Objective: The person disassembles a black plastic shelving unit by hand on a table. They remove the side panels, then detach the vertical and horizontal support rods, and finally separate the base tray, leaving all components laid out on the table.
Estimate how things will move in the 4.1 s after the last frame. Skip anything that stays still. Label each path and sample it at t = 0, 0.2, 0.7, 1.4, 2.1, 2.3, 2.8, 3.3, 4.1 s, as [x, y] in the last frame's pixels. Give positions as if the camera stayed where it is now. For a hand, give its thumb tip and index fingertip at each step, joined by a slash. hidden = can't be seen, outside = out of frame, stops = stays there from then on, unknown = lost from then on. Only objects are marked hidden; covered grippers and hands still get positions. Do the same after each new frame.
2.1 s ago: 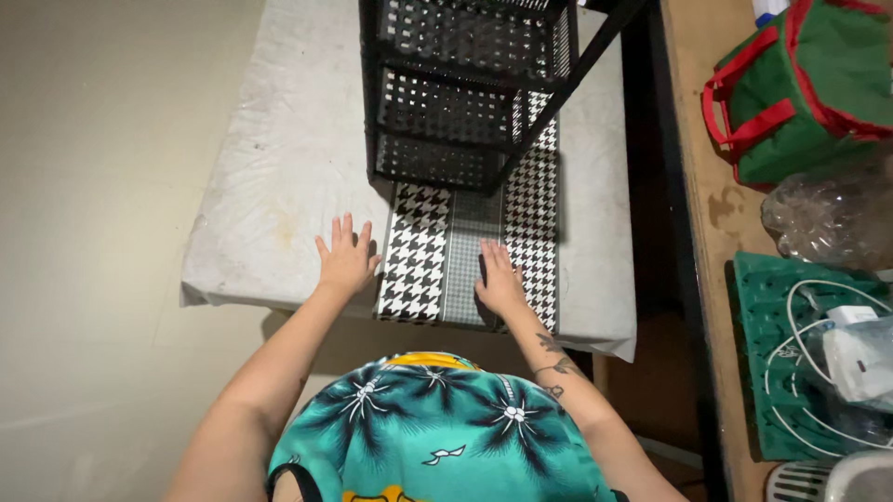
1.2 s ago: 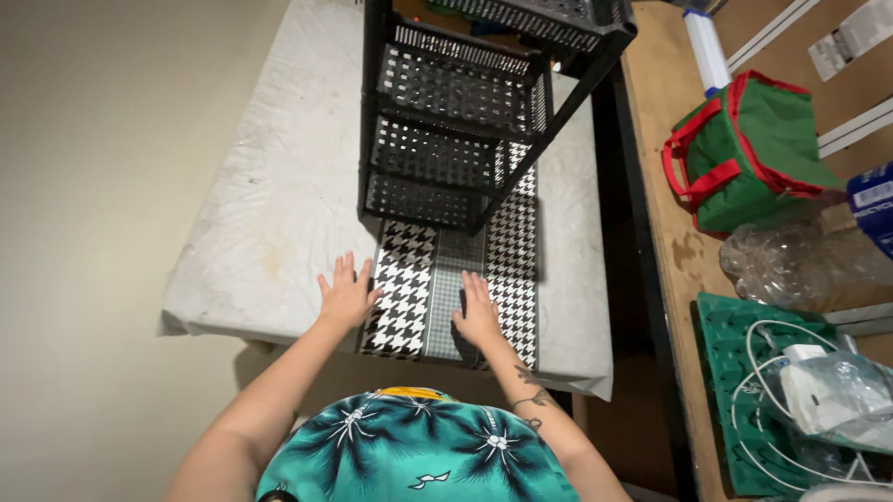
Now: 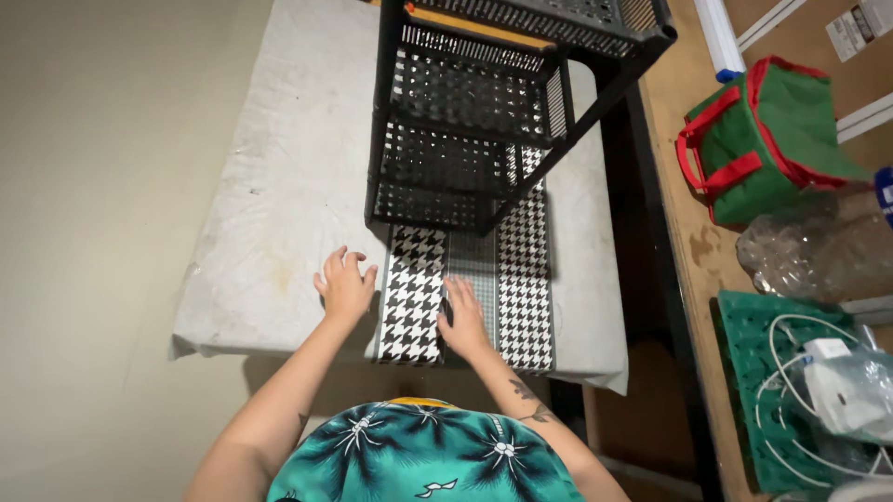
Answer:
black plastic shelving unit: [467, 98] [467, 98] [459, 120] [404, 109] [385, 144] [375, 143] [286, 183] [269, 205] [265, 217]
black perforated tray: [433, 209] [433, 209] [424, 232] [448, 279] [467, 276] [465, 272] [458, 233] [446, 232] [452, 274]
left hand: [372, 271]/[360, 262] [367, 257]/[354, 244] [374, 233]/[355, 217] [373, 237]/[378, 251] [371, 234]/[378, 244] [376, 253]/[349, 240] [424, 311]/[402, 292] [429, 329]/[423, 304] [424, 236]/[431, 226]
right hand: [440, 316]/[447, 279] [435, 311]/[441, 272] [438, 303]/[444, 267] [392, 319]/[396, 293] [387, 305]/[399, 282] [400, 311]/[401, 288] [440, 317]/[439, 289] [431, 324]/[423, 306] [448, 231]/[484, 193]

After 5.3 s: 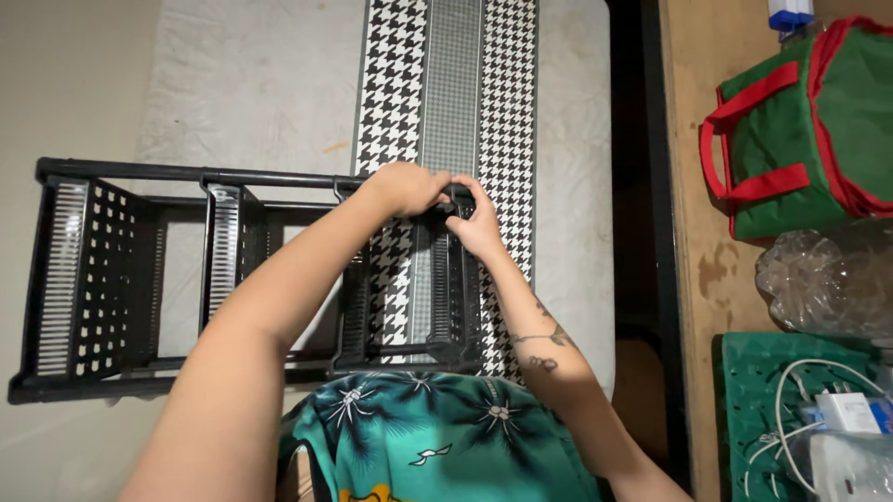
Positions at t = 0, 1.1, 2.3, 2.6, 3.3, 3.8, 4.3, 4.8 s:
black plastic shelving unit: [237, 272] [227, 221] [214, 191] [218, 200] [215, 212] [198, 200] [196, 193] [212, 173]
black perforated tray: [455, 279] [452, 235] [476, 234] [476, 221] [476, 209] [472, 210] [473, 207] [472, 201]
short black rod: hidden hidden [406, 223] [406, 222] [407, 213] [391, 214] [397, 192] [396, 218]
short black rod: hidden hidden hidden hidden hidden hidden [402, 241] [417, 154]
left hand: [448, 200]/[439, 184] [396, 331]/[384, 312] [455, 305]/[432, 281] [462, 296]/[436, 277] [469, 282]/[455, 266] [453, 271]/[445, 247] [398, 294]/[395, 277] [405, 308]/[405, 291]
right hand: [451, 220]/[453, 181] [477, 246]/[453, 252] [438, 297]/[451, 265] [453, 289]/[459, 268] [468, 274]/[465, 250] [462, 271]/[475, 241] [431, 291]/[442, 276] [425, 283]/[437, 262]

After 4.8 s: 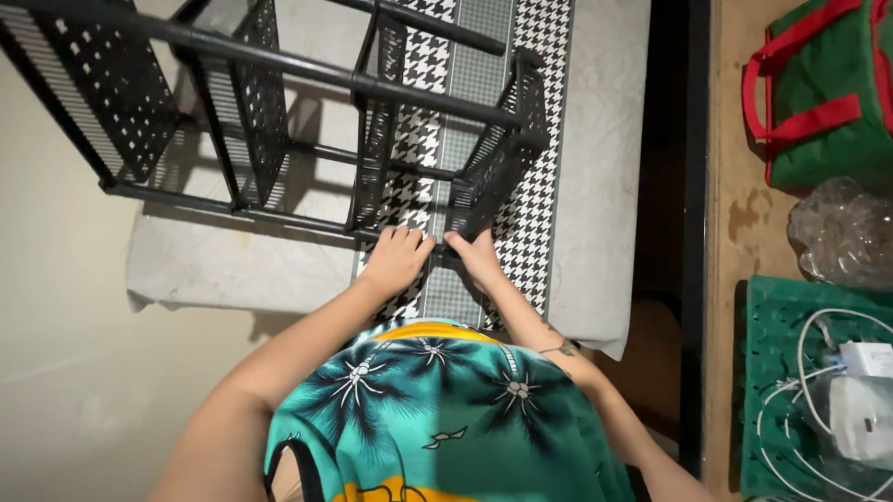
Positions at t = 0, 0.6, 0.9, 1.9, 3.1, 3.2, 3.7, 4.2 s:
black plastic shelving unit: [244, 112] [246, 119] [244, 124] [276, 117] [252, 125] [254, 125] [266, 128] [261, 132]
black perforated tray: [498, 156] [494, 165] [495, 160] [491, 151] [512, 189] [514, 188] [539, 187] [548, 190]
short black rod: hidden hidden hidden hidden [427, 243] [427, 244] [444, 245] [406, 253]
short black rod: [421, 170] [419, 203] [415, 201] [433, 130] [426, 118] [426, 117] [438, 122] [430, 132]
short black rod: [446, 105] [456, 65] [446, 54] [453, 83] [439, 69] [438, 68] [447, 74] [448, 81]
left hand: [427, 260]/[427, 243] [444, 270]/[428, 254] [448, 266]/[427, 256] [454, 260]/[452, 238] [456, 260]/[435, 243] [452, 260]/[439, 241] [407, 257]/[410, 211] [370, 255]/[342, 232]
right hand: [447, 237]/[460, 218] [448, 247]/[451, 228] [454, 244]/[457, 224] [457, 235]/[457, 220] [533, 246]/[552, 237] [528, 243]/[558, 226] [504, 260]/[488, 228] [425, 253]/[424, 221]

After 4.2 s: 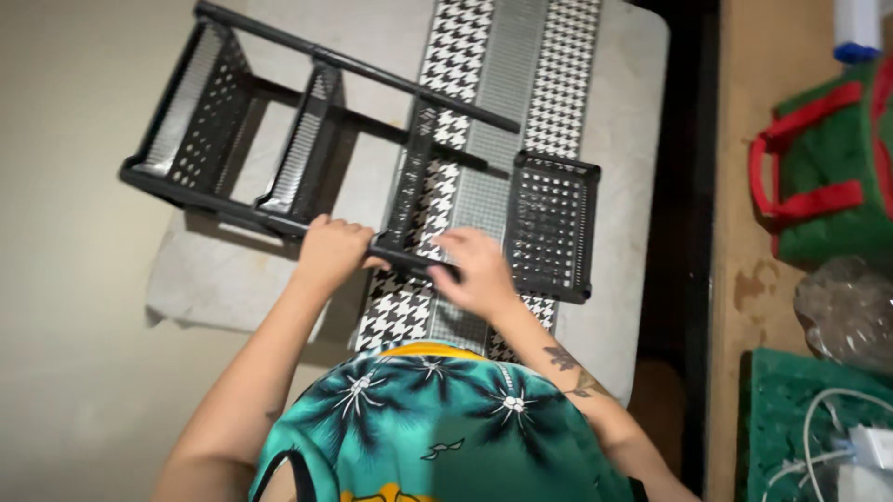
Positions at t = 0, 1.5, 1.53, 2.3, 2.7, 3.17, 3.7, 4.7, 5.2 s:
black plastic shelving unit: [300, 142] [308, 149] [309, 147] [323, 146] [319, 150] [316, 147] stops
short black rod: [430, 266] [517, 216] [520, 215] [545, 218] [513, 220] [518, 232] stops
short black rod: [458, 158] [463, 157] [465, 155] [473, 154] [469, 154] [473, 150] [463, 215] [472, 223] [465, 238]
short black rod: hidden [438, 272] [440, 271] [452, 269] [451, 270] [424, 264] [436, 265] [478, 256] [479, 233]
short black rod: [480, 113] [485, 112] [486, 111] [491, 113] [488, 112] [496, 102] [489, 132] [496, 142] [472, 165]
left hand: [387, 269]/[363, 244] [374, 245]/[375, 250] [374, 244]/[375, 250] [375, 241]/[376, 244] [377, 244]/[378, 246] [381, 254]/[389, 236] [403, 271]/[407, 219] [427, 257]/[400, 233] [437, 241]/[409, 216]
right hand: [441, 272]/[444, 241] [509, 235]/[525, 208] [511, 235]/[525, 208] [527, 248]/[529, 214] [495, 248]/[499, 215] [431, 276]/[434, 260] [431, 279]/[455, 268] [448, 251]/[463, 267] [470, 245]/[488, 218]

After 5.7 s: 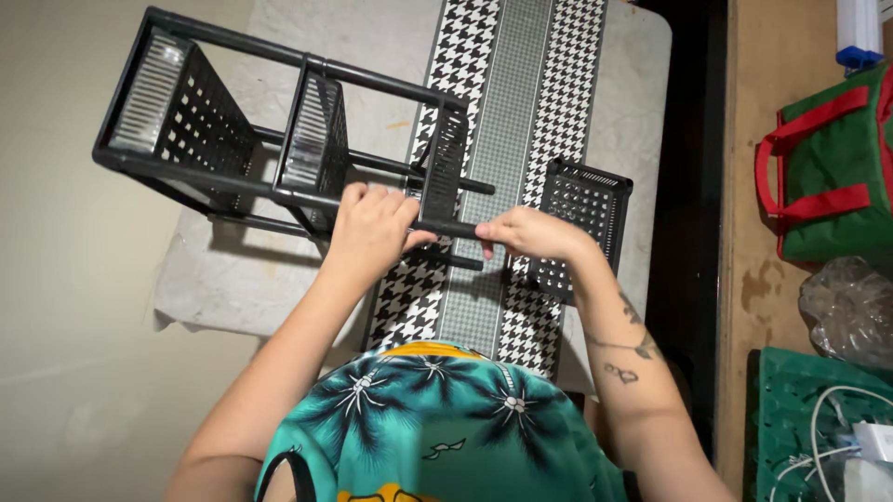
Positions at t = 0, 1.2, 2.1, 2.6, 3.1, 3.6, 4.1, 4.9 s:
black plastic shelving unit: [310, 142] [306, 141] [329, 131] [336, 154] [338, 155] [333, 148] [336, 153] [327, 143]
short black rod: [453, 261] [456, 256] [434, 271] [442, 270] [463, 272] [482, 241] [508, 236] [510, 235]
short black rod: [477, 231] [503, 232] [512, 237] stops
short black rod: [470, 184] [471, 182] [471, 219] [436, 284] [435, 284] [446, 289] [447, 288] [435, 271]
left hand: [431, 238]/[407, 212] [419, 238]/[406, 198] [420, 287]/[397, 218] [391, 252]/[392, 245] [384, 247]/[384, 256] [378, 248]/[376, 254] [376, 248]/[376, 253] [397, 273]/[383, 231]
right hand: [475, 231]/[487, 256] [492, 250]/[507, 227] [461, 282]/[461, 269] [452, 283]/[466, 271] [460, 281]/[473, 292] [482, 266]/[483, 237] [490, 255]/[492, 248] [442, 284]/[456, 271]

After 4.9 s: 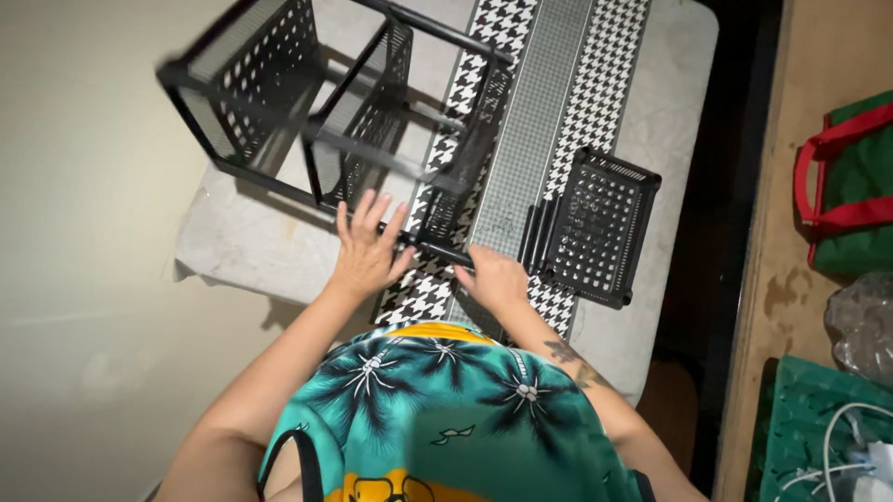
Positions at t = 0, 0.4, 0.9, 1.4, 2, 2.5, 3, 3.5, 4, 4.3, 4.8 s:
short black rod: [449, 254] [481, 249] [495, 221] [502, 217] [504, 219] [515, 214] [531, 212] [518, 224] [523, 226] [521, 225] [544, 238]
left hand: [412, 250]/[403, 207] [428, 241]/[417, 215] [453, 218]/[426, 199] [455, 219]/[429, 201] [456, 214]/[432, 196] [458, 210]/[437, 187] [459, 210]/[433, 189] [457, 210]/[428, 192] [457, 214]/[429, 195] [456, 215]/[426, 197] [453, 219]/[447, 186]
right hand: [455, 267]/[470, 256] [475, 259]/[497, 247] [495, 228]/[522, 224] [501, 241]/[514, 228] [523, 228]/[523, 225] [526, 228]/[539, 204] [554, 203]/[545, 226] [506, 254]/[506, 240] [505, 256]/[520, 233] [509, 258]/[522, 233] [458, 227]/[470, 180]

